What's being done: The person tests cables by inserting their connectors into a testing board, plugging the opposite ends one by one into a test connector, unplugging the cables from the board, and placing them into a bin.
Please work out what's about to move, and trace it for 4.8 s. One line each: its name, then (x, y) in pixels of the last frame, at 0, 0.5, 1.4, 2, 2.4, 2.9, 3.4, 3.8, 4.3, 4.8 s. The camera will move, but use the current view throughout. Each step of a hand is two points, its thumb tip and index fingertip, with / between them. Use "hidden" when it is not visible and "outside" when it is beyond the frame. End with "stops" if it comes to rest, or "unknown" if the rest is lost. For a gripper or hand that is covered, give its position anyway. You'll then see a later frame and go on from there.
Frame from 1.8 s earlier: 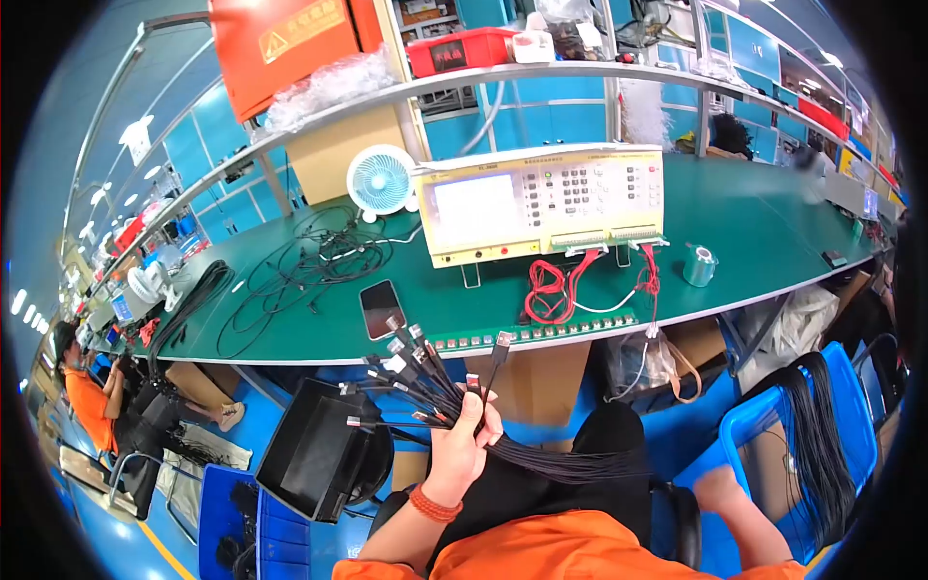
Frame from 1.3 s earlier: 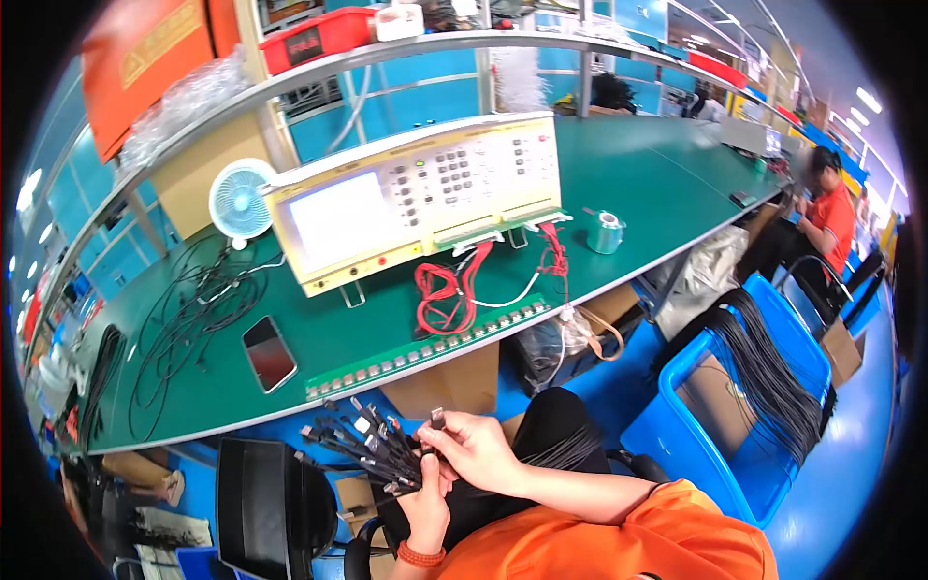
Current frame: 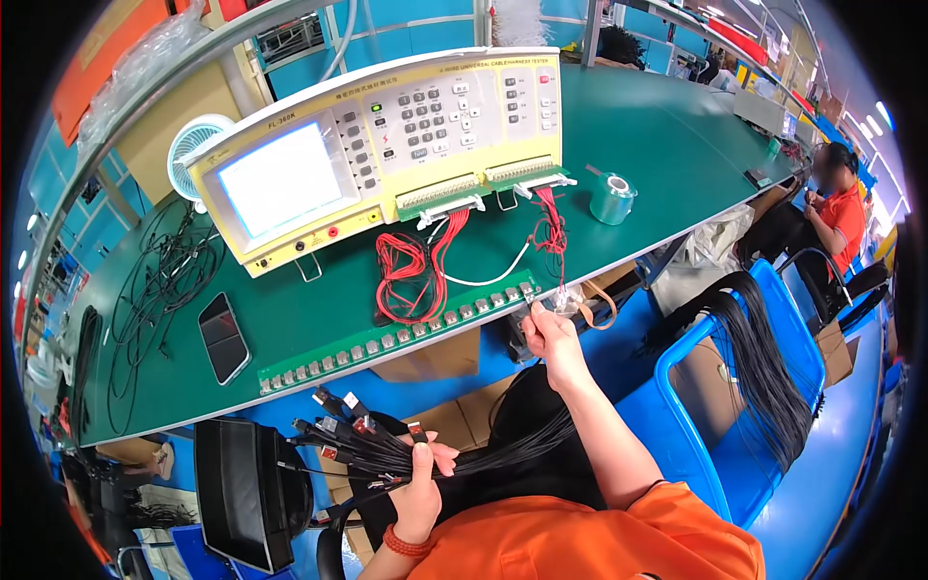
bundle of black USB cables: (435, 464) (445, 456) (439, 464) (452, 465) (438, 461) (441, 469) (449, 466) (458, 459) (445, 461) (446, 461)
left hand: (420, 445)/(428, 436) (437, 430)/(440, 428) (417, 439)/(431, 426) (449, 442)/(465, 438) (453, 443)/(462, 439) (417, 449)/(424, 443) (436, 451)/(449, 446) (448, 446)/(461, 443) (456, 446)/(468, 441) (434, 439)/(449, 433)
right hand: (537, 304)/(531, 335) (531, 303)/(537, 315) (524, 310)/(511, 327) (516, 324)/(523, 317) (459, 435)/(470, 429) (514, 345)/(489, 338) (503, 320)/(494, 339) (505, 311)/(497, 333) (489, 390)/(490, 378) (490, 335)/(471, 350)

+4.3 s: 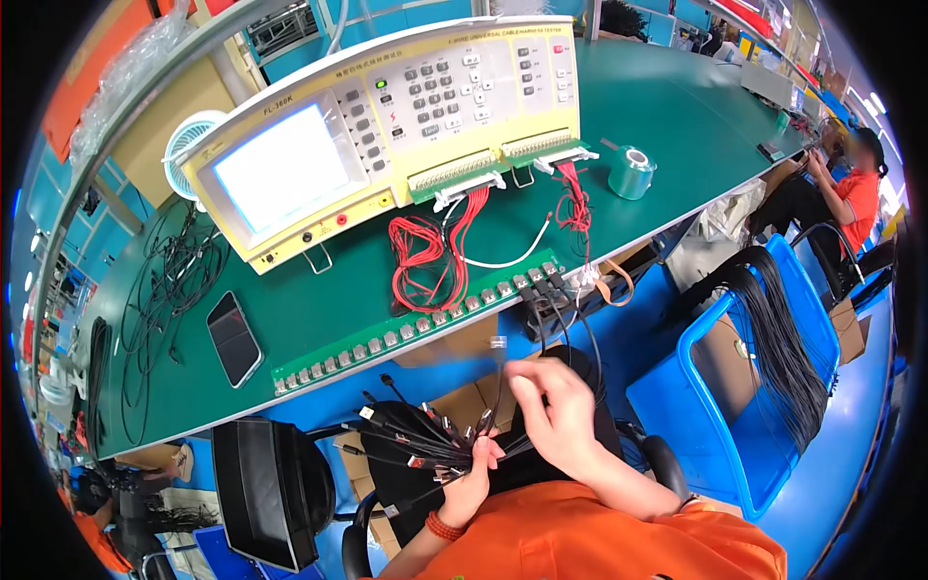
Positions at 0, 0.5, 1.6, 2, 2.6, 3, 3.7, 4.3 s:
bundle of black USB cables: (471, 454) (473, 455) (457, 444) (445, 456) (461, 442) (457, 434) (431, 460) (449, 453)
left hand: (482, 437)/(494, 431) (460, 432)/(474, 425) (476, 425)/(473, 415) (427, 436)/(445, 421) (448, 424)/(463, 415) (451, 417)/(469, 419) (404, 447)/(423, 437) (441, 433)/(453, 425)
right hand: (516, 380)/(516, 366) (514, 320)/(494, 337) (477, 413)/(490, 394) (497, 318)/(482, 344) (506, 312)/(500, 347) (496, 306)/(482, 333) (468, 344)/(460, 345) (482, 308)/(473, 344)

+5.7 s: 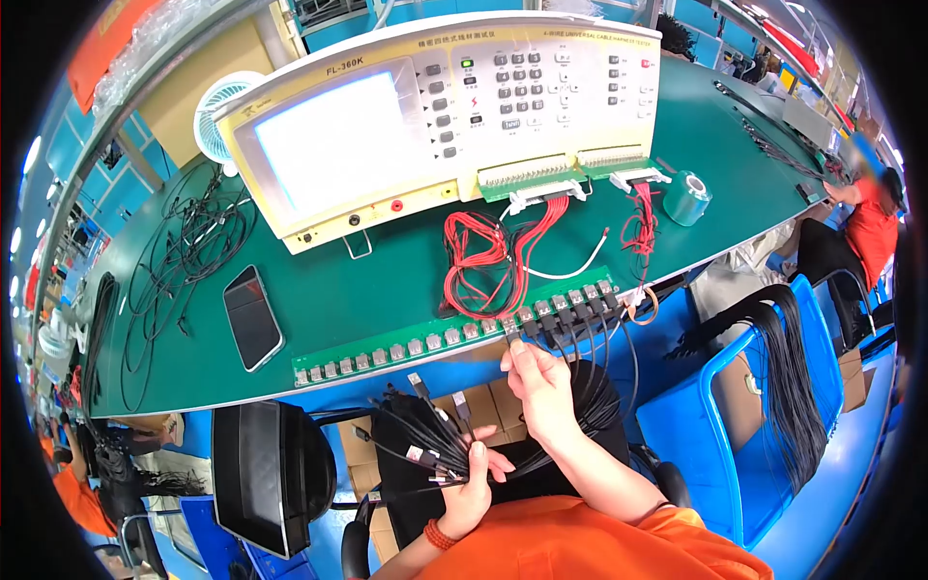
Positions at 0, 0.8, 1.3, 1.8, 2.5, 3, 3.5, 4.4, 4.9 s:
bundle of black USB cables: (486, 470) (461, 475) (478, 476) (452, 475) (463, 486) (458, 480) (468, 505) (440, 503) (454, 490)
left hand: (478, 444)/(494, 438) (445, 451)/(454, 427) (470, 447)/(485, 440) (462, 452)/(470, 440) (451, 464)/(470, 454) (451, 465)/(474, 453) (456, 487)/(479, 476) (411, 485)/(434, 484) (456, 478)/(451, 474)
right hand: (517, 343)/(504, 370) (495, 369)/(478, 381) (498, 338)/(485, 356) (474, 428)/(469, 421) (478, 357)/(461, 371) (479, 353)/(462, 368) (474, 346)/(458, 373) (459, 368)/(449, 388) (456, 349)/(443, 374)

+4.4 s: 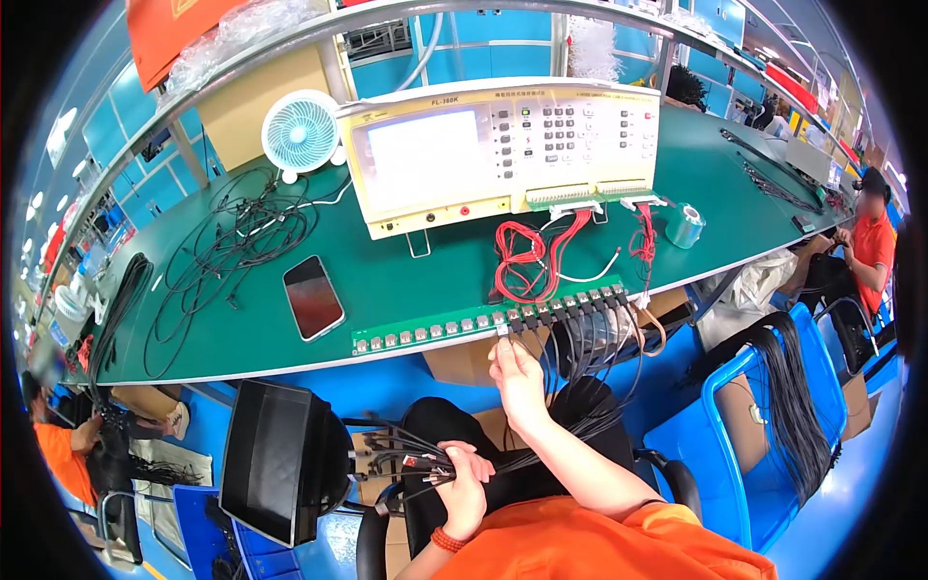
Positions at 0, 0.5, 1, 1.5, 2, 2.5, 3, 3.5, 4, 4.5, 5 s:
bundle of black USB cables: (476, 467) (492, 449) (454, 428) (384, 388) (482, 443) (462, 431) (470, 435) (450, 447) (453, 452) (451, 454) (437, 441)
left hand: (452, 446)/(471, 450) (493, 442)/(488, 438) (405, 411)/(418, 408) (303, 361)/(341, 342) (461, 398)/(473, 394) (453, 416)/(455, 405) (469, 440)/(479, 435) (439, 441)/(449, 437) (434, 450)/(442, 449) (438, 457)/(444, 454) (425, 432)/(433, 431)
right hand: (501, 344)/(492, 362) (503, 323)/(490, 345) (585, 413)/(579, 403) (470, 361)/(475, 360) (542, 470)/(544, 463) (480, 402)/(485, 398) (486, 359)/(459, 369) (487, 362)/(463, 367) (494, 348)/(477, 355) (484, 337)/(473, 354) (485, 329)/(470, 349)

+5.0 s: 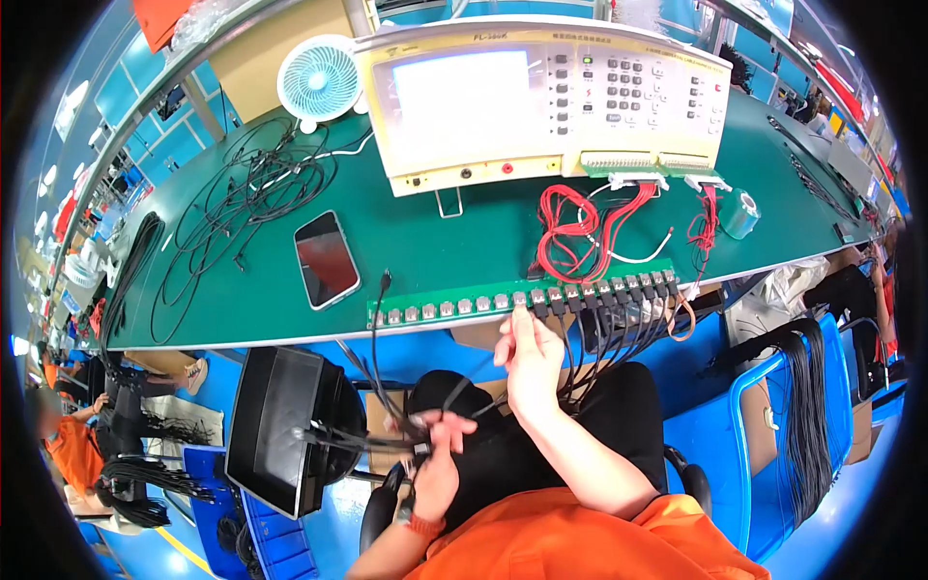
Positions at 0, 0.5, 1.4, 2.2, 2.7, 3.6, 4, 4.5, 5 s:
bundle of black USB cables: (457, 435) (449, 453) (450, 451) (426, 455) (431, 459) (419, 456) (425, 442) (393, 477) (418, 468)
left hand: (444, 423)/(453, 420) (458, 441)/(466, 439) (443, 445)/(454, 419) (425, 437)/(437, 424) (423, 451)/(443, 441) (433, 440)/(436, 441) (427, 442)/(429, 432) (381, 455)/(392, 447) (417, 452)/(428, 449)
right hand: (523, 310)/(503, 333) (485, 394)/(479, 376) (509, 325)/(483, 349) (469, 361)/(451, 377) (486, 326)/(473, 355) (423, 463)/(430, 445) (438, 422)/(442, 416) (461, 351)/(443, 370) (469, 338)/(455, 349)

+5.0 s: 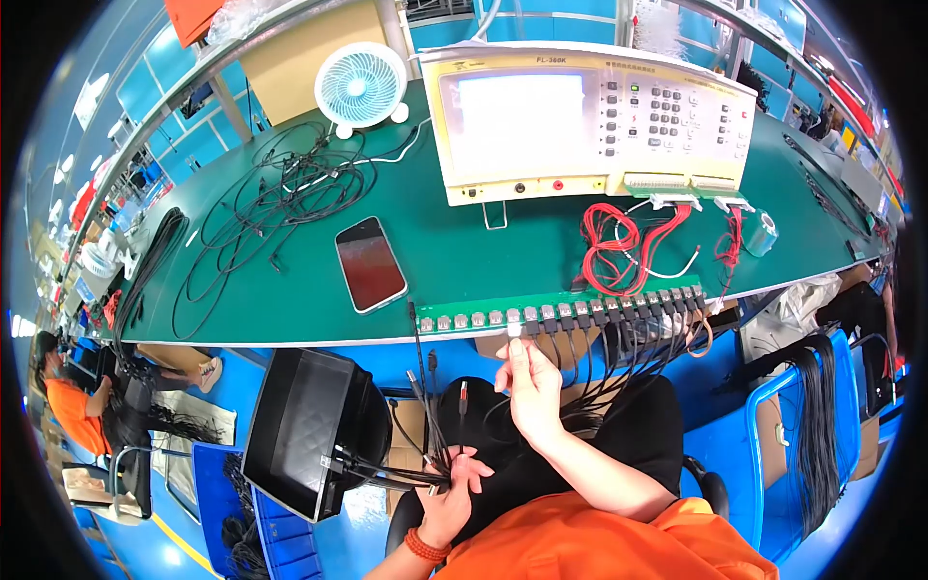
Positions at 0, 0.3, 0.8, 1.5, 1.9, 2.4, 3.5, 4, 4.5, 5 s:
bundle of black USB cables: (461, 471) (463, 470) (467, 462) (460, 468) (450, 467) (447, 468) (448, 467) (446, 449) (448, 453) (453, 457)
left hand: (460, 455)/(470, 453) (465, 455)/(474, 453) (468, 451)/(478, 450) (471, 451)/(477, 442) (454, 450)/(460, 437) (442, 453)/(455, 443) (452, 464)/(465, 446) (438, 443)/(448, 445) (428, 445)/(436, 437) (446, 446)/(453, 437)
right hand: (517, 345)/(501, 355) (517, 343)/(501, 355) (517, 342)/(501, 355) (508, 391)/(518, 357) (488, 366)/(471, 384) (496, 345)/(480, 356) (437, 404)/(433, 401) (463, 393)/(446, 391) (478, 351)/(457, 368) (480, 336)/(462, 361)

